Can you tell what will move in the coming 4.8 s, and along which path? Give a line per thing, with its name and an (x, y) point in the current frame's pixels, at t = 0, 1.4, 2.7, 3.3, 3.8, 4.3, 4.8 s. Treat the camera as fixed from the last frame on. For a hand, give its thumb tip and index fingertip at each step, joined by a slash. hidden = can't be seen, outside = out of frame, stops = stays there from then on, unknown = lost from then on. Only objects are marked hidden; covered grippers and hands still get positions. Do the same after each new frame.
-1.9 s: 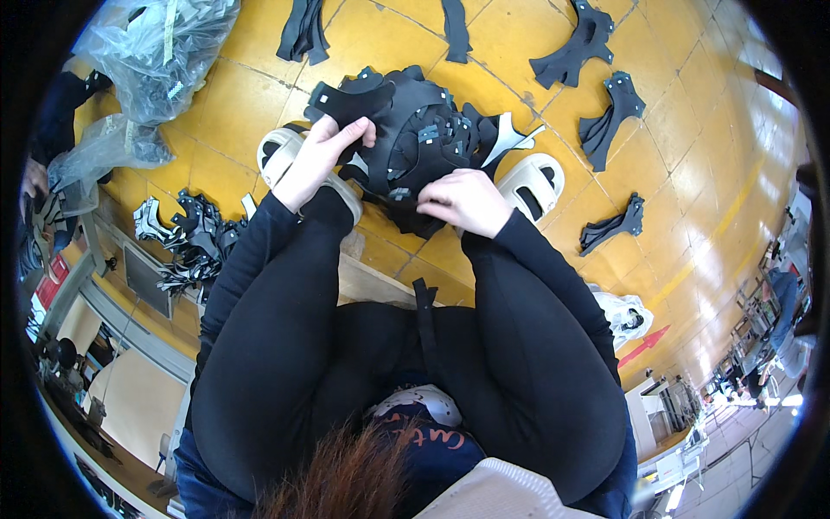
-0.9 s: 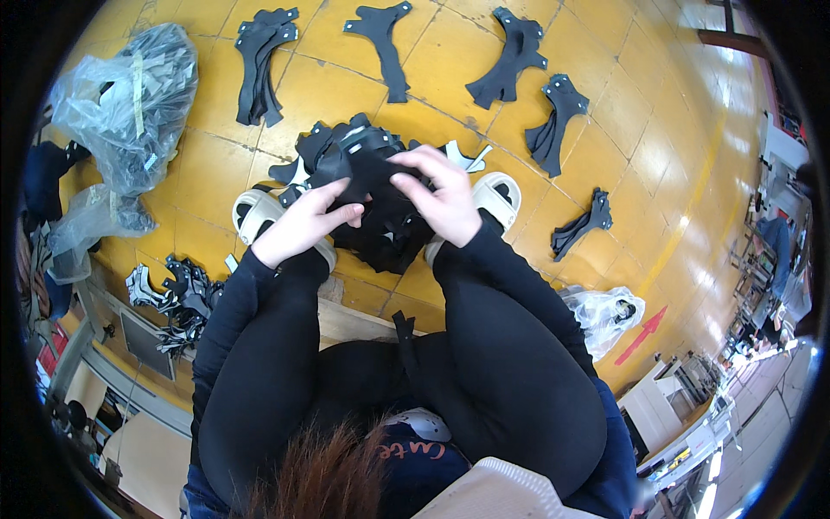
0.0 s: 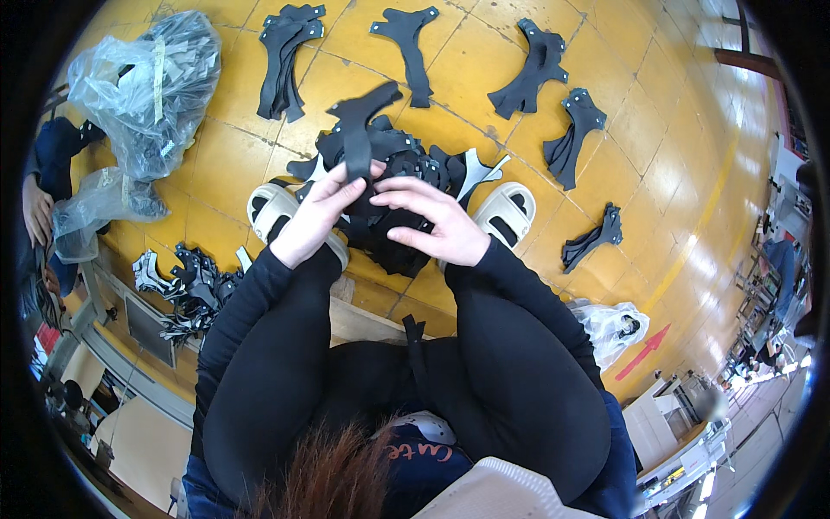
black Y-shaped fabric piece: (355, 126) (607, 167) stops
black Y-shaped fabric piece: hidden hidden (400, 203) (399, 208) (397, 223) (409, 201) (451, 178)
left hand: (357, 180)/(376, 169) (360, 203)/(375, 191) (373, 202)/(384, 190) (377, 205)/(386, 192) (385, 231)/(399, 200) (394, 240)/(408, 238) (397, 240)/(401, 246)
right hand: (394, 234)/(377, 203) (574, 174)/(589, 170) (411, 217)/(418, 194) (418, 216)/(420, 202) (412, 227)/(413, 220) (419, 194)/(422, 173) (463, 185)/(466, 150)

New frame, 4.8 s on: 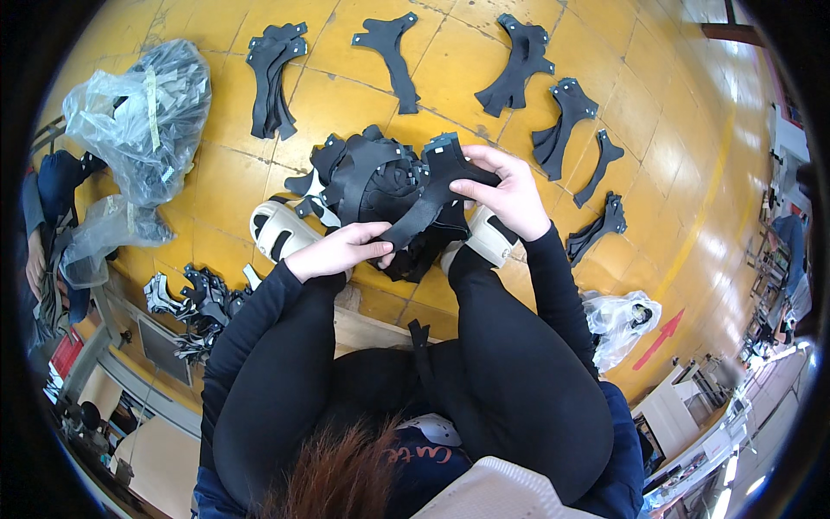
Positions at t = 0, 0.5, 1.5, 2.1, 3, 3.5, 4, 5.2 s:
black Y-shaped fabric piece: (440, 182) (399, 159) (519, 160) (536, 241) (543, 236) stops
left hand: (393, 248)/(398, 253) (383, 231)/(395, 226) (365, 244)/(387, 222) (377, 236)/(395, 219) (357, 205)/(368, 195) unknown
right hand: (452, 188)/(452, 153) (442, 175)/(443, 132) (494, 192)/(503, 159) (522, 234)/(534, 223) (447, 238)/(442, 223) (452, 243)/(450, 242) (446, 225)/(445, 218) (446, 248)/(444, 238)

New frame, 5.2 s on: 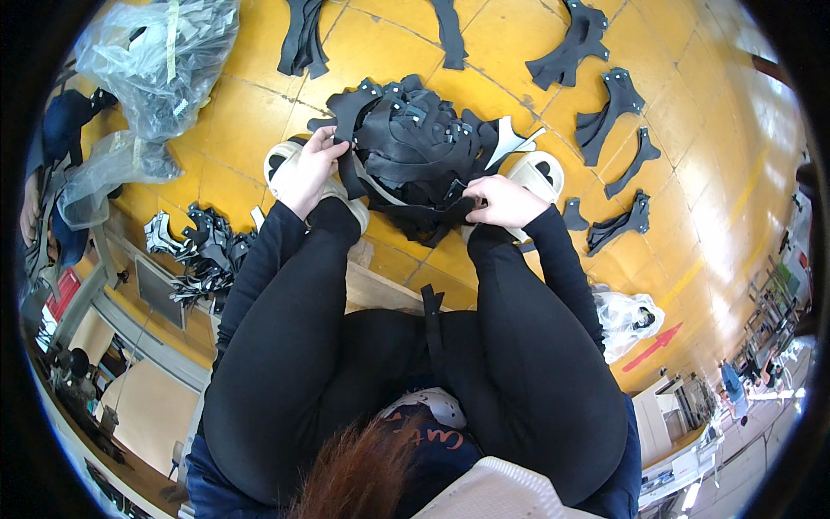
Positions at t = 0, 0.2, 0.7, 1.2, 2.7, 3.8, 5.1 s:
black Y-shaped fabric piece: hidden hidden hidden (354, 106) (324, 34) (307, 23) (307, 23)
left hand: (345, 142)/(342, 128) (345, 141)/(333, 124) (371, 137)/(372, 107) (343, 131)/(352, 114) (314, 34)/(315, 21) (409, 85)/(418, 79) (388, 129)/(388, 121)
right hand: (472, 215)/(472, 203) (488, 190)/(474, 180) (459, 167)/(464, 156) (460, 185)/(464, 178) (473, 177)/(472, 170) (500, 161)/(502, 157) (453, 172)/(463, 151)

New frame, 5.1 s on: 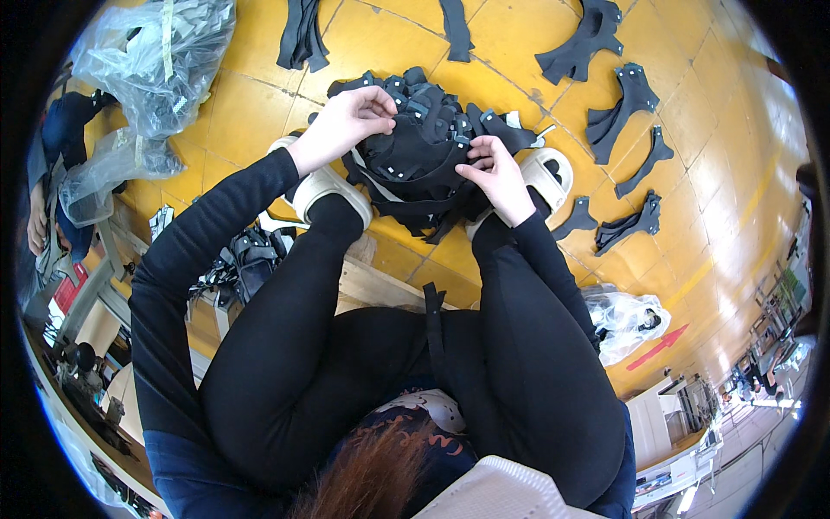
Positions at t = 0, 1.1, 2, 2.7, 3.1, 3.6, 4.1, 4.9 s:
black Y-shaped fabric piece: (412, 145) (425, 152) (509, 140) (511, 130) hidden hidden hidden hidden
black Y-shaped fabric piece: hidden hidden (413, 138) (432, 155) (529, 137) (505, 132) stops
black Y-shaped fabric piece: hidden hidden hidden hidden (400, 139) (408, 143) (393, 98) (462, 36)
left hand: (389, 125)/(390, 116) (426, 138)/(434, 132) (394, 132)/(390, 119) (424, 123)/(435, 121) (381, 122)/(385, 114) (399, 137)/(397, 131) (394, 106)/(392, 69) (405, 119)/(437, 32)
right hand: (457, 169)/(468, 147) (447, 156)/(450, 139) (521, 156)/(522, 147) (467, 163)/(474, 158) (546, 147)/(543, 153) (490, 162)/(493, 155) (512, 164)/(517, 148) (503, 41)/(499, 2)

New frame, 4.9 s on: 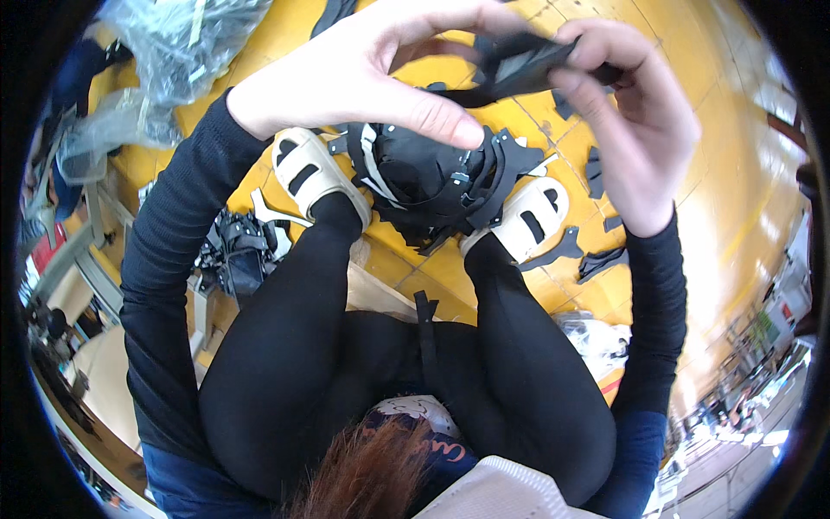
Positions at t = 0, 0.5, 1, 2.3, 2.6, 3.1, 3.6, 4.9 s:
black Y-shaped fabric piece: (519, 71) (280, 106) (270, 86) (384, 110) (389, 122) (391, 108) (319, 79) (396, 128)
left hand: (459, 135)/(496, 62) (308, 112)/(318, 119) (304, 85)/(318, 77) (398, 136)/(392, 104) (407, 145)/(406, 100) (397, 125)/(387, 93) (348, 84)/(345, 99) (389, 139)/(396, 130)
right hand: (553, 83)/(561, 51) (447, 144)/(435, 110) (460, 170)/(450, 155) (469, 167)/(494, 159) (483, 180)/(511, 176) (505, 182)/(514, 182) (533, 160)/(532, 155) (494, 178)/(496, 172)

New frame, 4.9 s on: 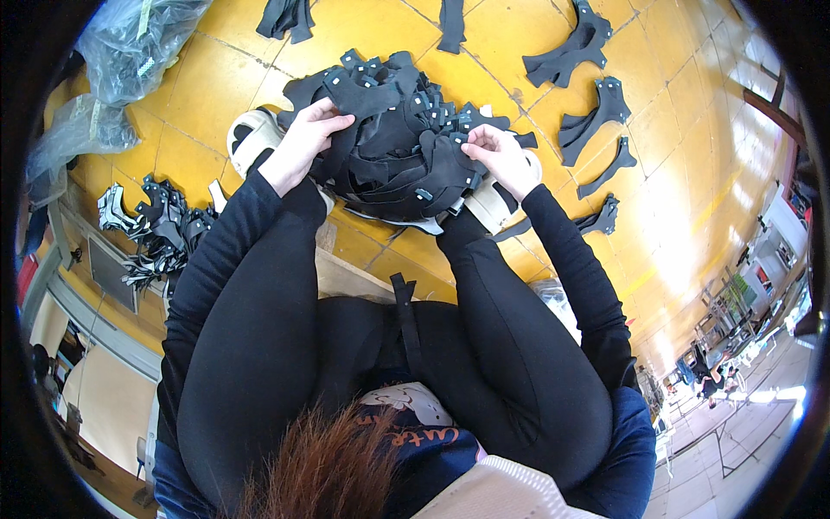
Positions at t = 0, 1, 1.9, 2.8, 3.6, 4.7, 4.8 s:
black Y-shaped fabric piece: (358, 101) (346, 99) (315, 91) (304, 90) (292, 78) (293, 108) (290, 112)
left hand: (352, 113)/(359, 103) (343, 112)/(351, 106) (365, 129)/(357, 106) (304, 101)/(306, 90) (284, 78)/(268, 75) (339, 74)/(339, 60) (342, 70)/(340, 56)
right hand: (463, 149)/(465, 142) (446, 105)/(447, 95) (443, 116)/(449, 115) (443, 138)/(447, 132) (467, 114)/(466, 111) (489, 121)/(486, 117) (490, 125)/(486, 121)

